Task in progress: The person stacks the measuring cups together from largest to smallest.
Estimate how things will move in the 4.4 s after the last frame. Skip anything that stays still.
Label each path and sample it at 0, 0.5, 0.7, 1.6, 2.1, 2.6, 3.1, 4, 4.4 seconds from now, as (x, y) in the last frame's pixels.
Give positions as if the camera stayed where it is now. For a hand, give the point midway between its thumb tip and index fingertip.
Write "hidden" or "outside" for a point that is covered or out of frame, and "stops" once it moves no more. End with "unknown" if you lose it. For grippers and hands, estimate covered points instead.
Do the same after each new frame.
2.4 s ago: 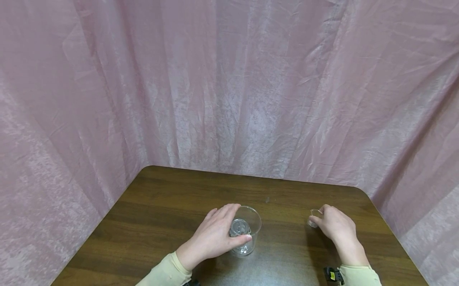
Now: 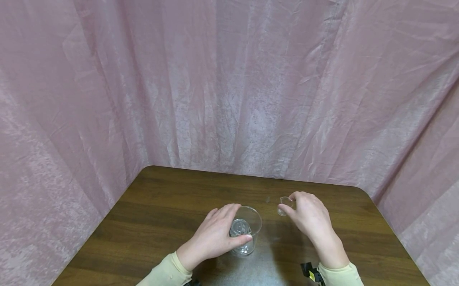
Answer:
small clear measuring cup: (285, 206) (277, 205) (274, 205) (264, 207) (259, 209) (253, 213) (251, 216) (249, 219) (248, 219)
right hand: (282, 203) (275, 202) (273, 202) (262, 204) (256, 207) (250, 211) (248, 213) (246, 217) (245, 217)

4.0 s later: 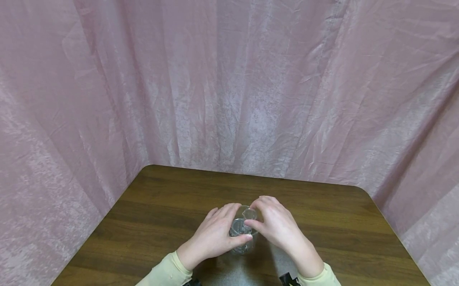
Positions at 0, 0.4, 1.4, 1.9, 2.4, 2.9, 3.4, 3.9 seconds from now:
small clear measuring cup: (249, 218) (248, 219) (244, 219) (243, 223) (242, 225) (242, 227) (242, 227) hidden
right hand: (246, 216) (246, 216) (241, 217) (240, 221) (240, 225) stops

